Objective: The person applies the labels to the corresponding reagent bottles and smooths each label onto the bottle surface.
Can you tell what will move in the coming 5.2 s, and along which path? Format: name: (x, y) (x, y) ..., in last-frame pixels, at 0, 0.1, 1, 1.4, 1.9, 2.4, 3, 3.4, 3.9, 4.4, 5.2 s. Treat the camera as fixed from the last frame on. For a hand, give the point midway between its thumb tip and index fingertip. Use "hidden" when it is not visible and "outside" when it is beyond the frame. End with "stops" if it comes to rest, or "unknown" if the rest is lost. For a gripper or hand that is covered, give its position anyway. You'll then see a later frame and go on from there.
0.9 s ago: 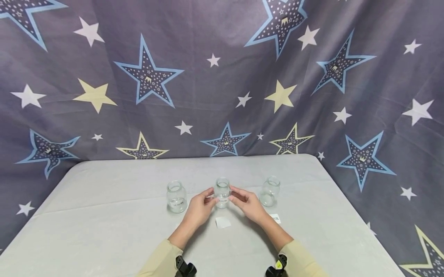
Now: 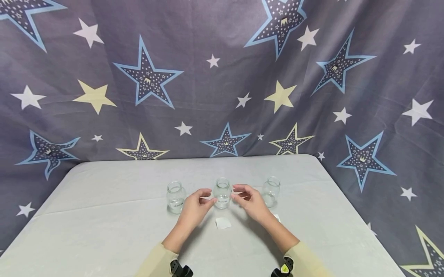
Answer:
small white label with writing: (277, 218) (277, 218) (277, 218) (277, 218) (273, 221) (273, 220) (274, 220) (273, 218) (268, 216) (264, 212) (265, 213)
left hand: (209, 194) (211, 196) (238, 210) (252, 217) (263, 220) (264, 221) (264, 221) (261, 219) (257, 218) (256, 215) (258, 214)
right hand: (228, 191) (230, 191) (251, 204) (264, 211) (270, 217) (269, 219) (269, 220) (267, 218) (263, 216) (260, 213) (261, 213)

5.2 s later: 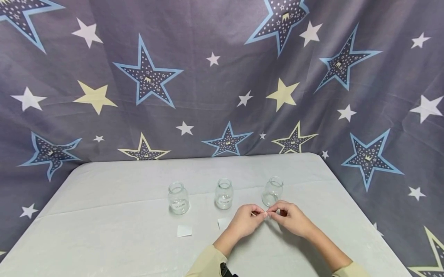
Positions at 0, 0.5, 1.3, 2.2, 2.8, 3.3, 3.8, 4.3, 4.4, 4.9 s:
small white label with writing: (267, 214) (269, 213) (270, 208) (277, 202) (278, 202) (277, 203) (274, 204) (270, 204) (269, 204) (264, 205)
left hand: (261, 214) (261, 216) (258, 219) (259, 219) (258, 225) (254, 228) (253, 226) (255, 213) (255, 212) (254, 206)
right hand: (264, 213) (268, 210) (272, 206) (280, 200) (281, 199) (279, 200) (277, 201) (273, 201) (271, 201) (264, 202)

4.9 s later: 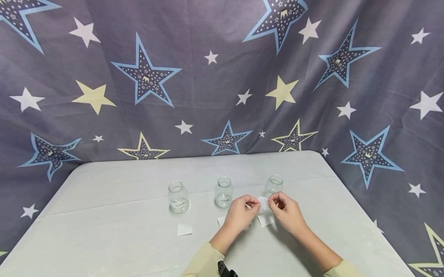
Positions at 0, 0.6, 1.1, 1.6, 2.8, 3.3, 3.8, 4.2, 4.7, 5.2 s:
small white label with writing: (264, 203) (260, 204) (259, 197) (257, 196) (268, 200) (273, 201) stops
left hand: (254, 204) (253, 198) (249, 198) (247, 197) (258, 200) (263, 200) (267, 200) stops
right hand: (264, 200) (259, 203) (256, 206) (261, 200) (270, 203) (275, 201) stops

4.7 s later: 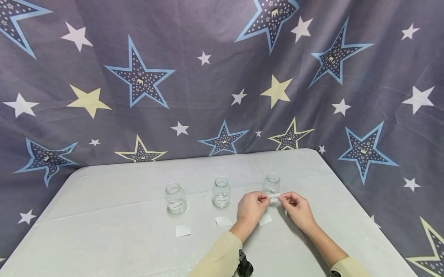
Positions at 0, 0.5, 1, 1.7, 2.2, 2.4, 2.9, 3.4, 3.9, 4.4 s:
left hand: (264, 197) (263, 197) (263, 196) (263, 196) (258, 190) stops
right hand: (275, 198) (274, 197) (274, 196) (275, 194) (271, 189) stops

